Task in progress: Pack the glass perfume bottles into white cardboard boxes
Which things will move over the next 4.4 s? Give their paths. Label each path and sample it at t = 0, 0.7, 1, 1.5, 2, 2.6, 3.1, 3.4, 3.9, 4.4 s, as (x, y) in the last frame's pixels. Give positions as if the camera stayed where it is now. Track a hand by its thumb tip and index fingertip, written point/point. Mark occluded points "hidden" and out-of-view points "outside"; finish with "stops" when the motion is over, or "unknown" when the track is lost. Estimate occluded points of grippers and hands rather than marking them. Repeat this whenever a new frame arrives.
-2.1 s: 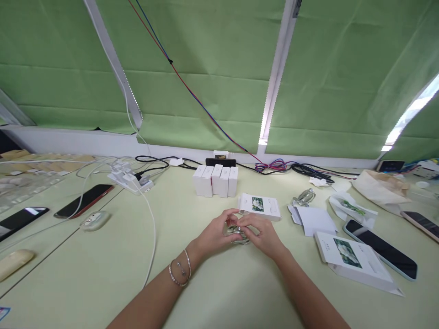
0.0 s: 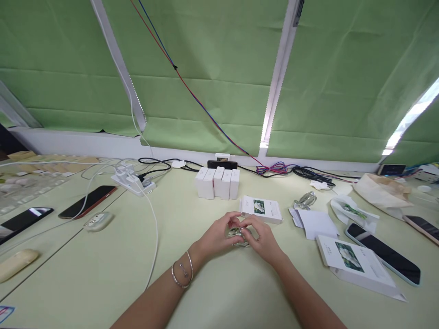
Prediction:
round glass perfume bottle: (239, 237) (240, 238) (242, 238) (242, 235) (243, 236) (241, 239) (220, 218) (214, 218) (219, 221) (233, 221)
white box with green flower picture: (261, 209) (261, 209) (261, 209) (261, 209) (261, 209) (257, 206) (254, 229) (253, 230) (256, 230) (260, 230)
left hand: (242, 239)/(241, 215) (230, 219)/(233, 210) (231, 225)/(235, 215) (244, 236)/(246, 224) (244, 245)/(244, 224) (244, 249)/(243, 236) (216, 215)/(224, 212) (212, 216)/(219, 212) (217, 214)/(223, 214) (229, 223)/(228, 214)
right hand: (244, 230)/(239, 229) (245, 229)/(242, 227) (252, 222)/(247, 219) (251, 229)/(246, 220) (260, 216)/(263, 201) (262, 219)/(266, 210) (262, 234)/(253, 221) (261, 233)/(252, 222) (263, 230)/(253, 227) (265, 230)/(253, 227)

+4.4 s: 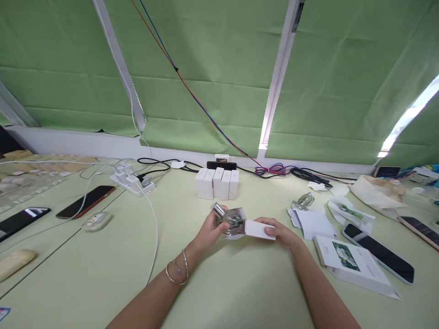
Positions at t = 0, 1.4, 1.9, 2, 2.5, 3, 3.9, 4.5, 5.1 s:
round glass perfume bottle: (233, 221) (223, 216) (235, 224) (237, 226) (248, 233) hidden hidden hidden hidden
white box with green flower picture: (259, 229) (238, 224) (239, 221) (243, 226) (246, 228) (241, 228) stops
left hand: (229, 223)/(228, 214) (227, 220)/(230, 210) (229, 219)/(229, 205) (231, 224)/(233, 222) (240, 243)/(255, 243) (233, 225)/(236, 218) (231, 224)/(236, 224) (230, 220)/(228, 205) (230, 229)/(233, 220)
right hand: (264, 230)/(253, 227) (246, 227)/(244, 222) (246, 231)/(245, 225) unknown

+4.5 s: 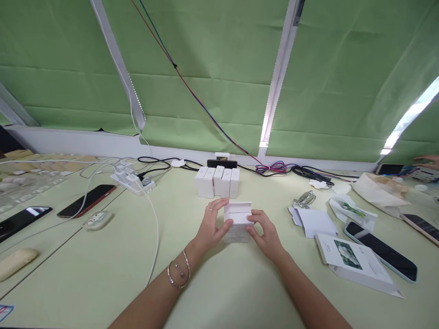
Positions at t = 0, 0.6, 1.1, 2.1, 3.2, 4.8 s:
white box with green flower picture: (238, 227) (239, 228) (240, 228) (238, 222) (238, 183) (210, 178)
left hand: (230, 219)/(229, 203) (230, 227)/(233, 219) (229, 224)/(233, 223) (236, 232)/(237, 214) (198, 198)/(182, 194) (204, 200)/(192, 196)
right hand: (249, 226)/(246, 221) (248, 227)/(249, 219) (254, 224)/(246, 219) (235, 243)/(240, 214) (234, 193)/(239, 173) unknown

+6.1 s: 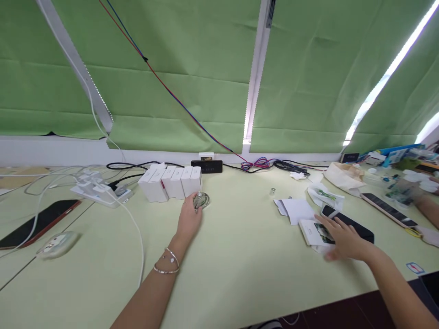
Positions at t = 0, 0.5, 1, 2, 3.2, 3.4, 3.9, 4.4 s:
white box with green flower picture: (322, 235) (247, 223) (238, 219) (237, 218) (234, 220) (235, 221) (239, 224) (253, 255)
white cardboard box insert: (297, 210) (297, 210) (297, 210) (297, 210) (297, 210) (297, 210) (287, 214) (262, 219)
left hand: (199, 208)/(198, 194) (226, 222)/(227, 211) (227, 238)/(228, 210) (224, 236)/(229, 216) (225, 237)/(229, 216) (227, 237)/(230, 215) (232, 245)/(235, 218) (246, 277)/(253, 242)
right hand: (325, 252)/(311, 216) (243, 242)/(244, 214) (255, 239)/(249, 205) (257, 235)/(247, 207) (254, 217)/(251, 202) (277, 200)/(281, 188) (275, 211)/(283, 201) (260, 205)/(264, 203)

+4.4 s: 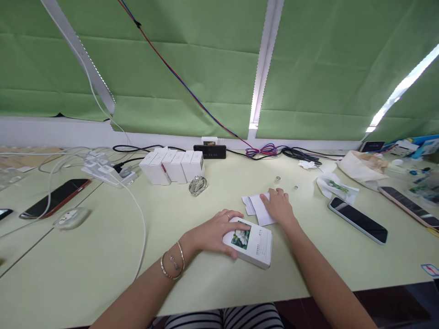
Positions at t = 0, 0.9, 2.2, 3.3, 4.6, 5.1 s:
white box with green flower picture: (249, 242) (253, 244) (253, 204) (242, 219) (261, 210) (255, 214)
white cardboard box insert: (261, 208) (232, 205) (230, 200) (211, 197) (228, 207) (228, 213)
left hand: (239, 263)/(250, 230) (226, 218)/(225, 193) (225, 210)/(231, 205) (248, 239)/(240, 196) (223, 224)/(222, 192) (223, 230)/(224, 200)
right hand: (261, 194)/(266, 191) (244, 220)/(240, 197) (253, 227)/(250, 187) (239, 244)/(246, 194) (256, 221)/(254, 199) (251, 230)/(243, 199)

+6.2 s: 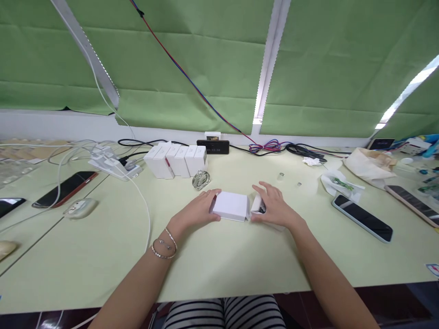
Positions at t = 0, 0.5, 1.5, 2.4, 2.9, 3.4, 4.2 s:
white box with green flower picture: (261, 207) (275, 211) (263, 202) (244, 210) (239, 210) (231, 202) (227, 196)
white cardboard box insert: (230, 206) (227, 203) (225, 200) (218, 202) (235, 208) (230, 192) (227, 190)
left hand: (219, 217)/(221, 193) (224, 216)/(217, 182) (234, 219)/(224, 191) (234, 222)/(231, 191) (223, 227)/(214, 180) (223, 200)/(215, 182) (225, 196)/(225, 184)
right hand: (250, 217)/(251, 189) (233, 213)/(235, 191) (262, 215)/(262, 187) (237, 231)/(236, 192) (237, 230)/(235, 192) (246, 205)/(246, 187) (266, 187)/(267, 174)

